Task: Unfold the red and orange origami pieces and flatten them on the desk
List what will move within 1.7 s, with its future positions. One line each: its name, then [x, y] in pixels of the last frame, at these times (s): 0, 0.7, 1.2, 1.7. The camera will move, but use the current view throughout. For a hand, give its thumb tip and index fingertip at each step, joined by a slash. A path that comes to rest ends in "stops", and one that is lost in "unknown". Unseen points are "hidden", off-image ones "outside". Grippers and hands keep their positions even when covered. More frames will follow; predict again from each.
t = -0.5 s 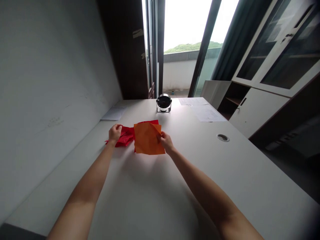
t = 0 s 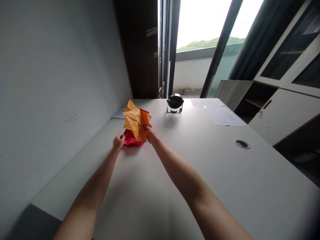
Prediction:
orange origami paper: [137, 121] [156, 132] [180, 151] [183, 149]
right hand: [144, 125]/[143, 125] [166, 131]/[163, 134] [192, 148]/[188, 148] [194, 146]/[193, 147]

